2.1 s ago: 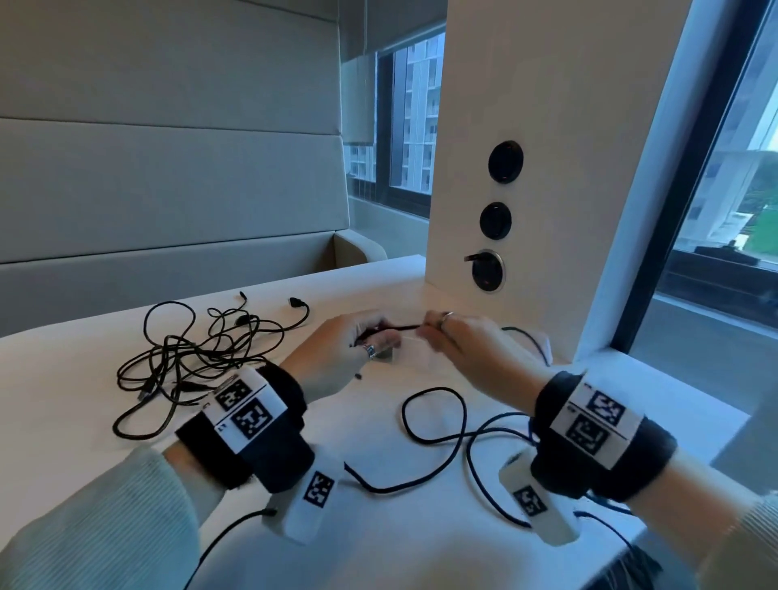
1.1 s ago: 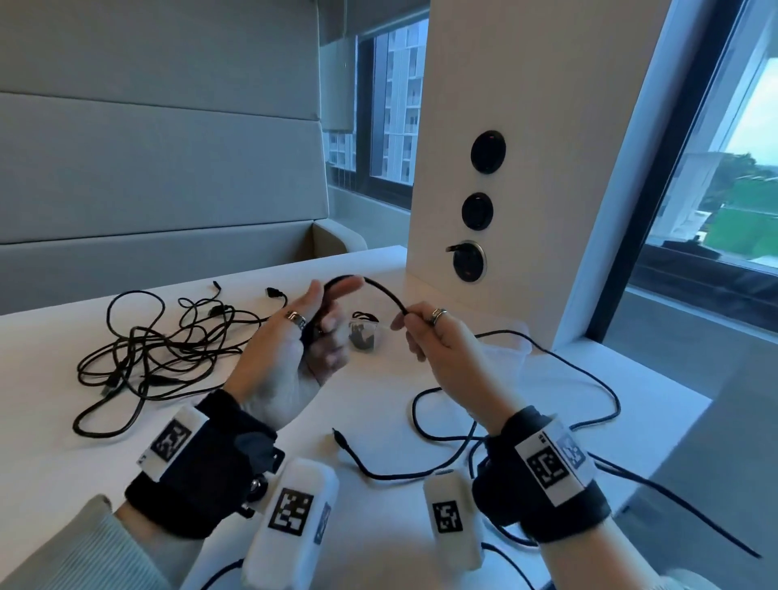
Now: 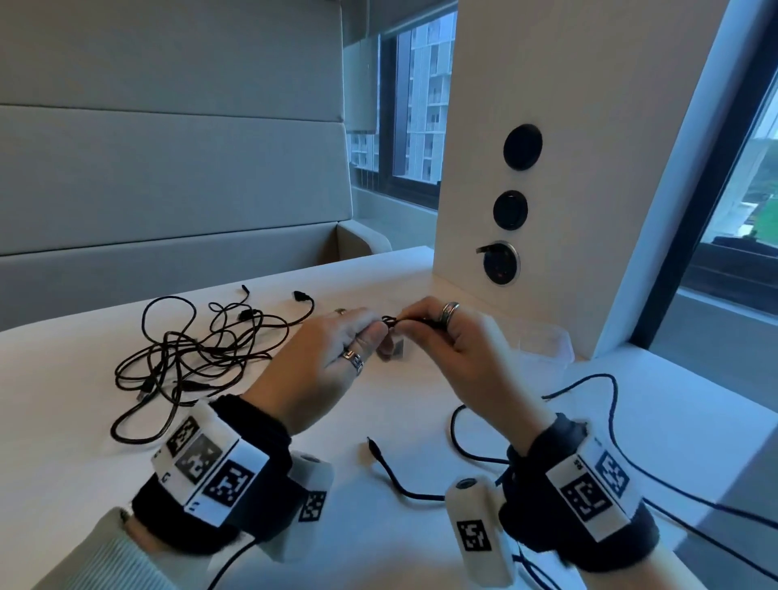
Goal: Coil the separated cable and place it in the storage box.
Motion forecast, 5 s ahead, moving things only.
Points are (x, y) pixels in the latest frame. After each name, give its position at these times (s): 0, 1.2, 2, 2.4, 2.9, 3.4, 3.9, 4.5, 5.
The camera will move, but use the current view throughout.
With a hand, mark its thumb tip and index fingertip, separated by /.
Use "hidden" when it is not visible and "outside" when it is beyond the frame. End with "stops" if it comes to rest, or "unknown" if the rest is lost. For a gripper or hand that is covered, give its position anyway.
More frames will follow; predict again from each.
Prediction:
long black cable: (394, 321) (427, 309) (396, 299) (406, 285) (404, 328) (370, 260) (345, 355) (435, 331) (395, 306)
left hand: (390, 326)/(391, 359) (407, 327)/(426, 361) (292, 255)/(307, 271) (239, 258)/(256, 279) (309, 273)/(329, 302) (331, 251)/(339, 284) (345, 284)/(356, 257) (358, 332)/(349, 367) (354, 295)/(364, 323)
right hand: (398, 323)/(395, 332) (447, 275)/(439, 279) (455, 364)/(468, 378) (546, 300)/(541, 321) (453, 316)/(458, 243) (425, 285)/(420, 304) (371, 418)/(357, 426) (570, 268)/(571, 290) (442, 344)/(429, 324)

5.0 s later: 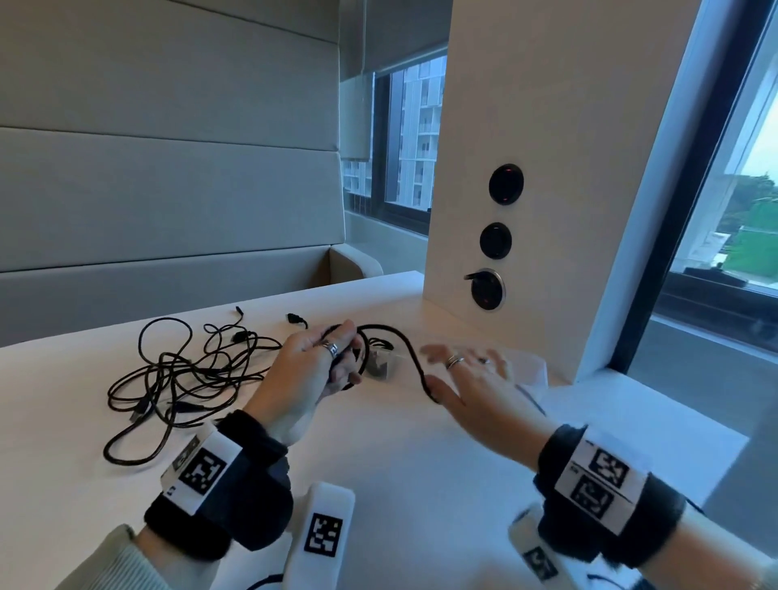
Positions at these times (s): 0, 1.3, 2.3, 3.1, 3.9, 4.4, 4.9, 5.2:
long black cable: (389, 331) (424, 360) (353, 324) (373, 368) (370, 357) (327, 310) (416, 401) (360, 330)
left hand: (351, 320)/(360, 347) (423, 368)/(415, 403) (370, 329)/(382, 292) (379, 330)/(378, 399) (371, 326)/(378, 366) (350, 318)/(358, 296) (423, 373)/(445, 408) (380, 321)/(390, 304)
right hand: (432, 367)/(420, 348) (516, 290)/(520, 308) (342, 470)/(323, 465) (529, 279)/(524, 292) (429, 308)/(420, 320) (368, 439)/(361, 441) (460, 297)/(454, 305) (370, 421)/(362, 423)

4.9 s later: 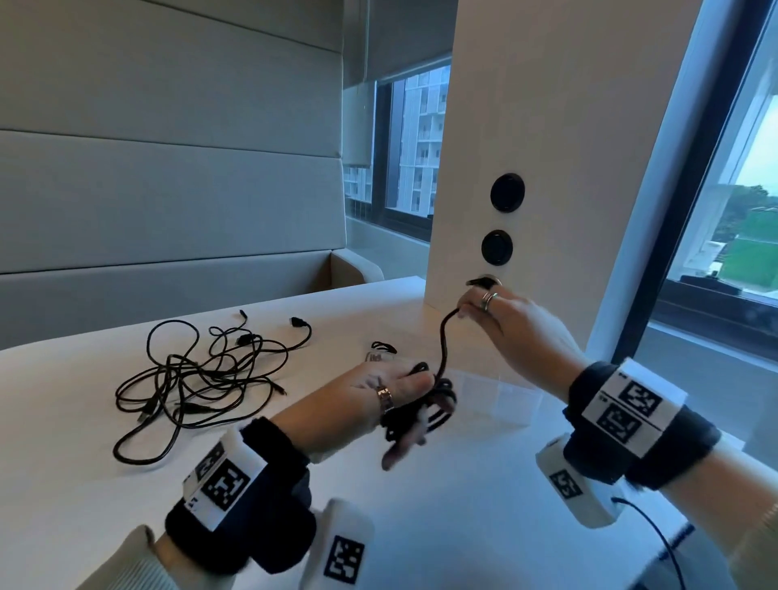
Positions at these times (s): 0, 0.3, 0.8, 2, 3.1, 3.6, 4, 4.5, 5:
long black cable: (423, 401) (369, 333) (393, 414) (358, 325) (372, 333) (338, 323) (376, 343) (365, 345) (373, 360)
left hand: (432, 374)/(453, 408) (390, 324)/(398, 307) (422, 382)/(404, 418) (379, 334)/(387, 325) (363, 320)/(375, 322) (354, 310)/(366, 314) (390, 360)/(390, 345) (370, 357)/(360, 346) (383, 388)/(384, 366)
right hand: (465, 302)/(458, 310) (379, 422)/(370, 423) (447, 342)/(458, 344) (388, 354)/(389, 353) (403, 341)/(394, 364) (380, 395)/(388, 406) (411, 339)/(413, 349) (400, 347)/(388, 342) (382, 364)/(383, 309)

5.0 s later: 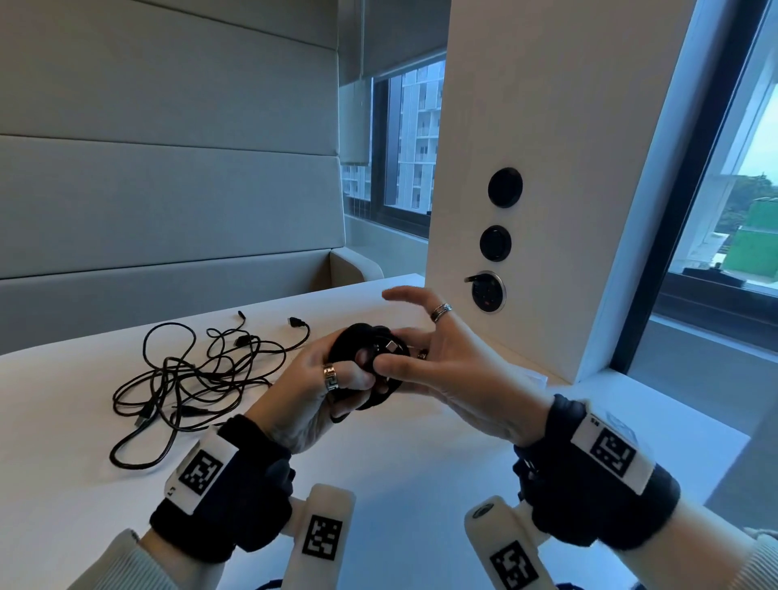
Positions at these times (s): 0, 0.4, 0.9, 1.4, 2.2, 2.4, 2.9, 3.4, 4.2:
long black cable: (367, 361) (381, 361) (388, 366) (382, 361) (401, 385) (394, 376) (381, 376) (381, 371) (362, 358)
left hand: (377, 390)/(378, 368) (393, 380)/(398, 345) (391, 375)/(403, 349) (377, 365)/(387, 344) (393, 373)/(394, 347) (383, 369)/(393, 355) (364, 377)/(382, 356) (380, 361)/(392, 345) (364, 322)/(359, 336)
right hand: (376, 365)/(377, 309) (379, 364)/(379, 339) (380, 360)/(387, 334) (398, 323)/(386, 333) (390, 356)/(380, 361) (399, 340)/(396, 345) (414, 332)/(411, 332) (393, 376)/(396, 342) (400, 349)/(405, 357)

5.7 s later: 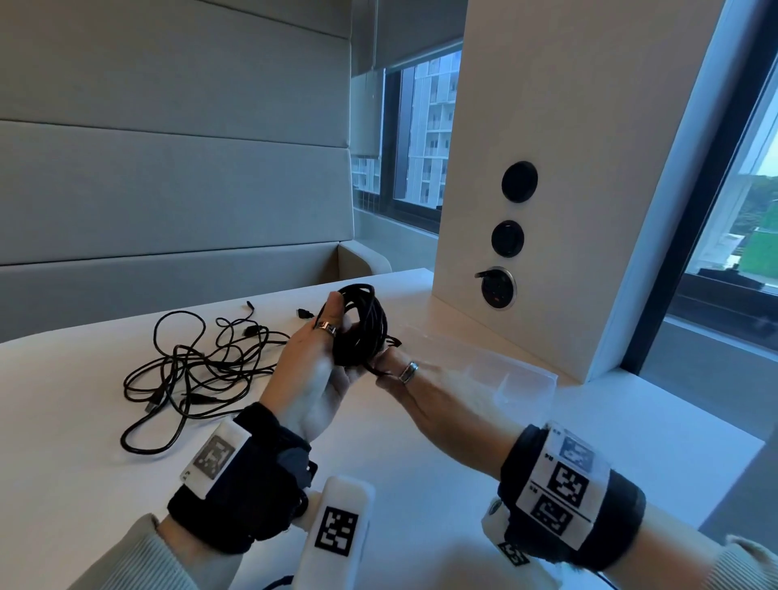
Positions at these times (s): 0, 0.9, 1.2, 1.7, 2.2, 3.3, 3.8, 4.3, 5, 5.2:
long black cable: (360, 326) (387, 349) (402, 345) (417, 339) (398, 343) (384, 357) (378, 350) (382, 347) (384, 350) (373, 365)
left hand: (339, 291)/(363, 301) (386, 314)/(388, 341) (396, 337)/(385, 354) (410, 378)/(415, 347) (391, 351)/(389, 334) (387, 357)/(375, 351) (372, 340)/(366, 333) (365, 333)/(379, 345) (371, 350)/(379, 350) (357, 346)/(378, 342)
right hand: (376, 378)/(364, 365) (405, 351)/(388, 355) (411, 320)/(409, 347) (424, 316)/(428, 340) (408, 320)/(404, 342) (384, 344)/(385, 337) (386, 346)/(371, 329) (381, 374)/(371, 331) (378, 372)/(369, 362) (369, 383)/(364, 366)

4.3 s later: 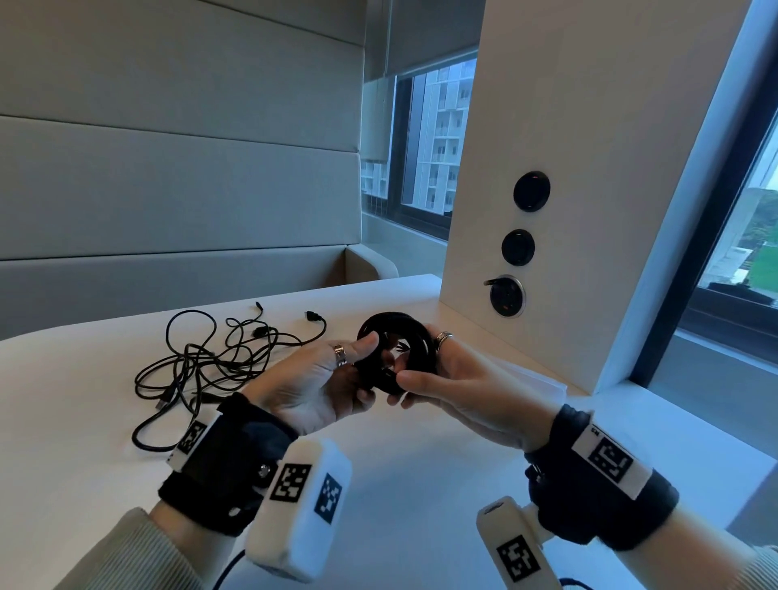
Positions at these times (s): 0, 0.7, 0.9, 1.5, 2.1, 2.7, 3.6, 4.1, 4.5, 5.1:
long black cable: (396, 353) (398, 356) (386, 370) (411, 355) (427, 346) (416, 334) (390, 347) (368, 338) (401, 343) (370, 348)
left hand: (380, 338)/(392, 350) (385, 356)/(394, 355) (370, 351)/(392, 348) (383, 359)/(399, 356) (405, 369)/(394, 387) (390, 356)/(412, 346) (382, 343)/(357, 365) (350, 341)/(341, 343) (381, 344)/(374, 329) (367, 328)/(370, 338)
right hand: (395, 380)/(385, 336) (391, 377)/(382, 367) (382, 388)/(377, 371) (400, 372)/(391, 367) (419, 352)/(414, 350) (413, 341)/(418, 340) (387, 353)/(392, 350) (364, 350)/(362, 337) (403, 351)/(403, 338) (381, 352)/(375, 346)

